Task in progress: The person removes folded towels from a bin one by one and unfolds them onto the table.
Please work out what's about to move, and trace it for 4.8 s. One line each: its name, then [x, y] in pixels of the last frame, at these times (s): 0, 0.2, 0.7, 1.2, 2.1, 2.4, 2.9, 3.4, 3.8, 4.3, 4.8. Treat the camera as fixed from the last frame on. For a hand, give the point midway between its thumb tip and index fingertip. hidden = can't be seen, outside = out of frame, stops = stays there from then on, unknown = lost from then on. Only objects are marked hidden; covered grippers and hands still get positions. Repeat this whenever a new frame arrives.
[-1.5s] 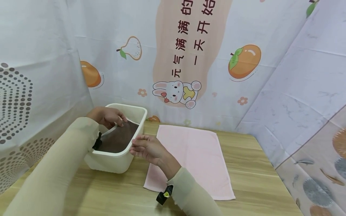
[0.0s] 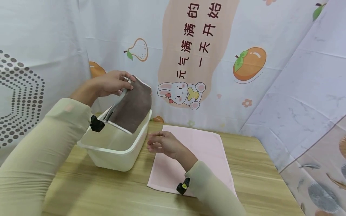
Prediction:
brown towel with green stripes and a panda: [130, 108] [137, 104] [159, 117] [175, 145] [160, 175] [160, 175] [161, 176] [161, 177] [155, 183] [151, 185] [150, 187]
left hand: [131, 83] [136, 81] [158, 92] [177, 118] [156, 154] [151, 160] [150, 173] [149, 171] [144, 179] [138, 185] [137, 185]
right hand: [147, 139] [156, 139] [189, 139] [201, 144] [202, 147] [196, 145] [175, 155] [169, 162] [166, 169] [165, 163] [143, 173]

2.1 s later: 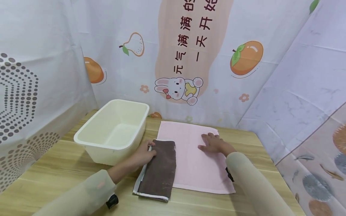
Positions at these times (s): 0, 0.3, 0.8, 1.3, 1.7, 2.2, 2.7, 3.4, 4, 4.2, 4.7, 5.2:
brown towel with green stripes and a panda: [158, 170] [158, 170] [159, 170] [158, 171] [152, 178] [149, 180] [148, 182] [159, 182] [164, 183] stops
left hand: [153, 150] [149, 155] [148, 168] [147, 167] [142, 174] [136, 180] stops
right hand: [199, 142] [194, 140] [173, 151] [167, 158] [164, 164] [163, 159] [141, 169] [181, 175] [195, 179] [190, 175] [161, 170] [140, 171]

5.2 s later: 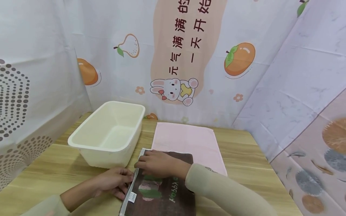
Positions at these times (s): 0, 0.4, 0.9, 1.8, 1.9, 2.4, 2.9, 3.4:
brown towel with green stripes and a panda: [162, 184] [161, 185] [161, 185] [167, 183] [171, 183] [186, 184] [193, 185] [193, 185]
right hand: [137, 173] [137, 175] [148, 176] [202, 179] [207, 180] [235, 184] [252, 188] [252, 190]

